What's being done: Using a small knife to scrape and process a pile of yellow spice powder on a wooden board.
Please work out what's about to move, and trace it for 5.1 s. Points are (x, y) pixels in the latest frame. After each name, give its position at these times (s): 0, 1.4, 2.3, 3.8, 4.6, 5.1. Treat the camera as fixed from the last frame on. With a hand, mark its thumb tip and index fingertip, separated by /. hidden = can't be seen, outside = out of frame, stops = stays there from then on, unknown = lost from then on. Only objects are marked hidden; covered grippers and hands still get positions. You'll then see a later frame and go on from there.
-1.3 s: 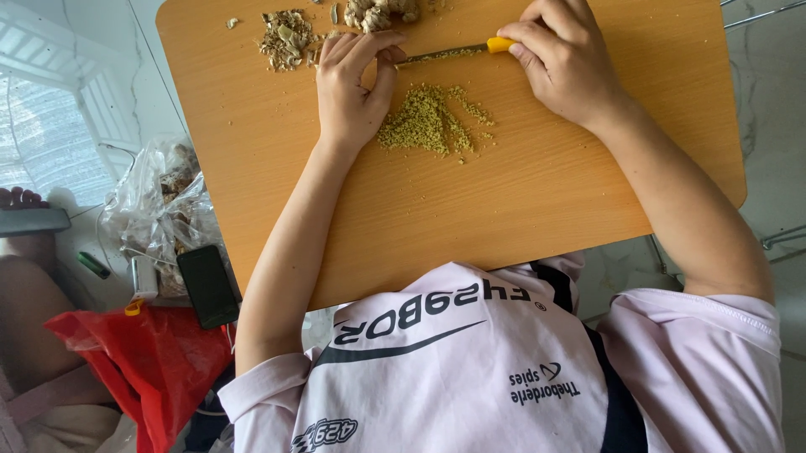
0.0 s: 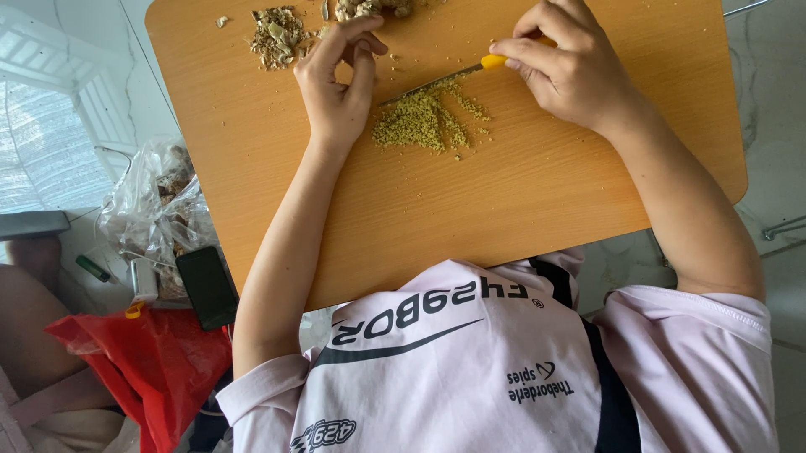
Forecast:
small knife with yellow handle: (471, 69) (490, 53) (474, 76) (468, 100) (479, 92) (505, 64)
left hand: (359, 49)/(379, 23) (363, 44)/(384, 26) (255, 32)/outside (448, 97)/(450, 96) (440, 99)/(444, 100) (437, 93)/(442, 101)
right hand: (506, 48)/(493, 47) (548, 24)/(532, 25) (513, 50)/(527, 50) (492, 76)/(491, 96) (520, 55)/(517, 77) (555, 23)/(554, 46)

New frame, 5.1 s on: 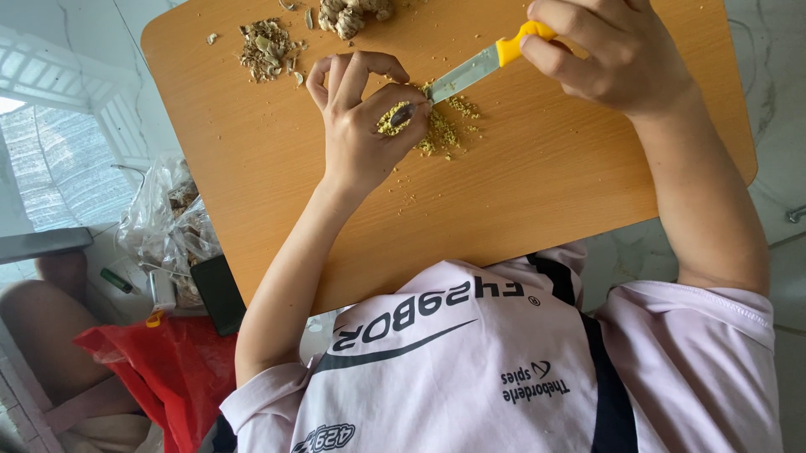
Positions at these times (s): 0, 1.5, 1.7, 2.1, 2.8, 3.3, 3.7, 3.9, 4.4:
small knife with yellow handle: (487, 60) (428, 91) (431, 83) (445, 65) (478, 51) (433, 90) (435, 78) (443, 72) (465, 63)
left hand: (420, 95)/(425, 102) (415, 80)/(410, 92) (404, 76)/(403, 87) (386, 70)/(389, 78) (393, 87)/(387, 88) (406, 84)/(410, 95) (388, 71)/(383, 81) (379, 69)/(374, 75) (374, 68)/(370, 71)
right hand: (536, 14)/(535, 39) (465, 83)/(467, 95) (467, 75)/(472, 86) (491, 52)/(495, 72) (534, 28)/(538, 48) (478, 81)/(477, 96) (472, 76)/(481, 88) (483, 66)/(491, 83) (508, 46)/(513, 72)

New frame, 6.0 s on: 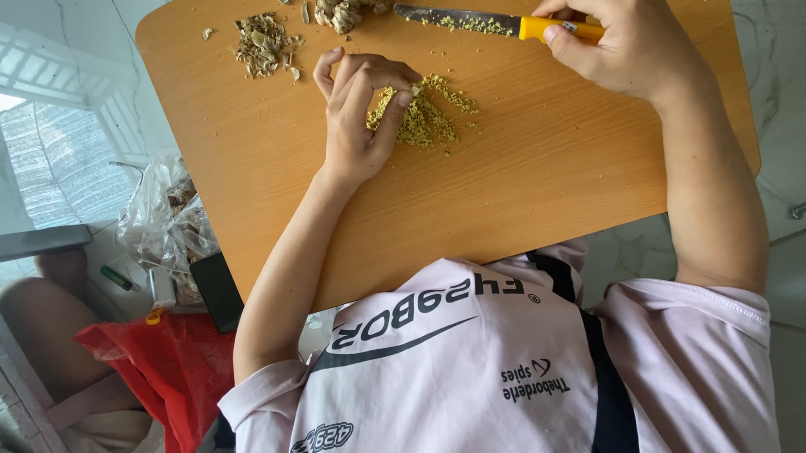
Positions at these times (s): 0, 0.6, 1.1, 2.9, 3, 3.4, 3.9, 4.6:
small knife with yellow handle: (504, 24) (509, 18) (527, 7) hidden outside (544, 13) (550, 12) outside
small pale ginger scrap: (414, 91) (417, 89) (381, 68) (270, 25) hidden hidden hidden hidden
left hand: (402, 88)/(406, 94) (404, 86)/(407, 90) (373, 66)/(373, 68) (269, 22)/(262, 52) (270, 23)/(269, 62) (297, 37)/(298, 33) (333, 69)/(354, 60) (344, 63)/(358, 65)
right hand: (552, 32)/(540, 20) (555, 27)/(546, 13) (573, 14)/(574, 6) unknown

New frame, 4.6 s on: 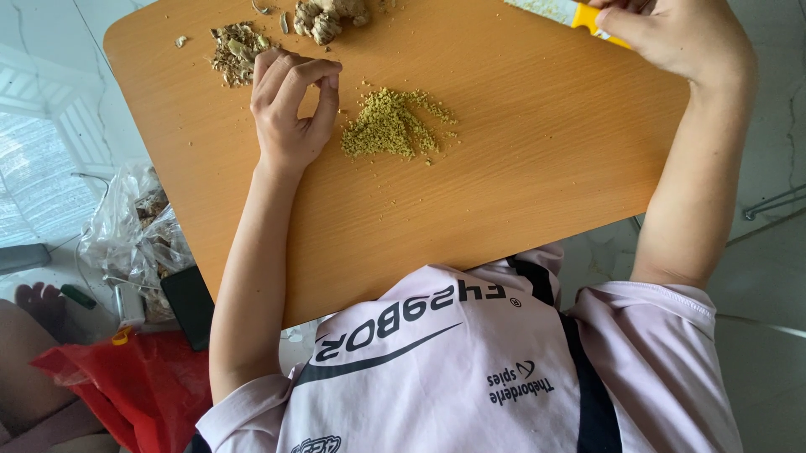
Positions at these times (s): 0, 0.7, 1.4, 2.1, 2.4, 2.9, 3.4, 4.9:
small knife with yellow handle: (565, 11) (495, 60) (480, 49) (482, 26) (483, 58) (577, 22) (544, 32) (666, 153)
right hand: (605, 16)/(596, 9) (531, 62)/(520, 50) (514, 44)/(504, 39) (523, 25)/(538, 34) (522, 46)/(509, 38) (604, 26)/(601, 11) (572, 37)/(569, 21) (693, 163)/(690, 151)

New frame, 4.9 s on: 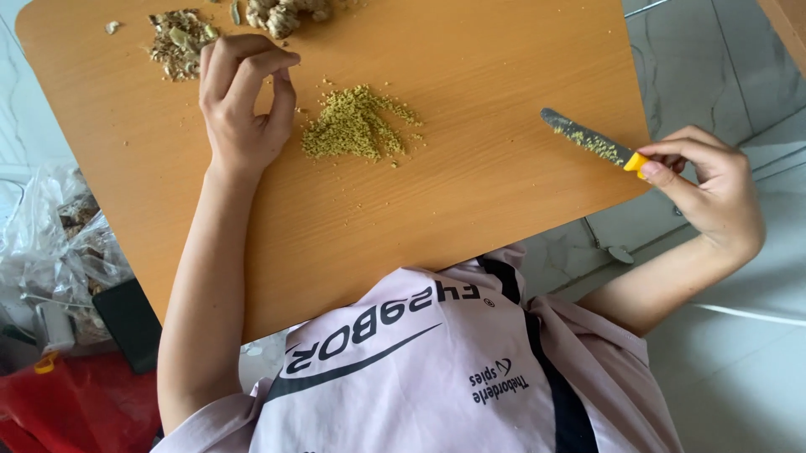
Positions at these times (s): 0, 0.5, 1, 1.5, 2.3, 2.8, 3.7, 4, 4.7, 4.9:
small knife with yellow handle: (620, 155) (638, 127) (634, 124) (635, 106) (382, 29) (374, 59) (366, 63) (366, 65) (367, 70) (369, 75)
left hand: (273, 67)/(293, 60) (518, 281)/(556, 233) (510, 240)/(525, 169) (517, 203)/(496, 113) (254, 85)/(268, 67) (277, 99)/(295, 80) (287, 113)/(292, 112) (283, 114)/(291, 115) stops
right hand: (643, 164)/(640, 153) (661, 138)/(661, 127) (654, 135)/(655, 126) (654, 120)/(657, 112) (406, 11)/(402, 14) (382, 46)/(386, 43) (388, 51)/(375, 47) (388, 50)/(375, 51) (381, 64)/(373, 56) (383, 63)/(381, 67)

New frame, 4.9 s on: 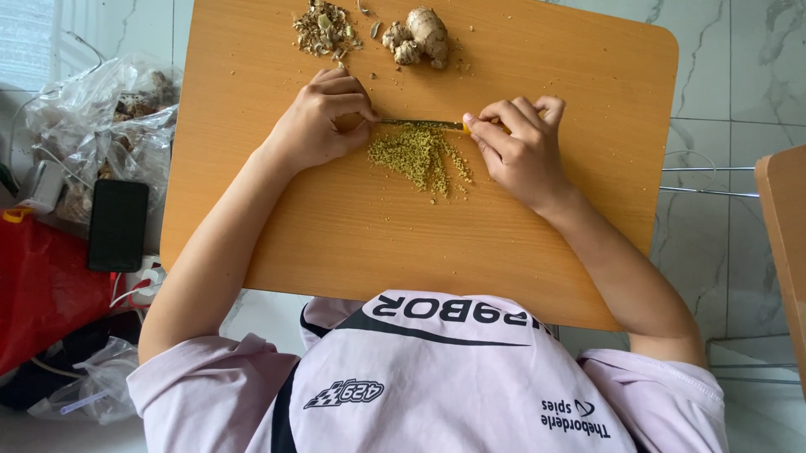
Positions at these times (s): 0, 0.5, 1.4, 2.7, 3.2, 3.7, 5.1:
right hand: (468, 123)/(466, 125) (467, 114)/(469, 117) (469, 115)/(467, 116) (484, 109)/(474, 108) (483, 111)/(472, 107) (477, 119)/(470, 109) (486, 109)/(481, 118)

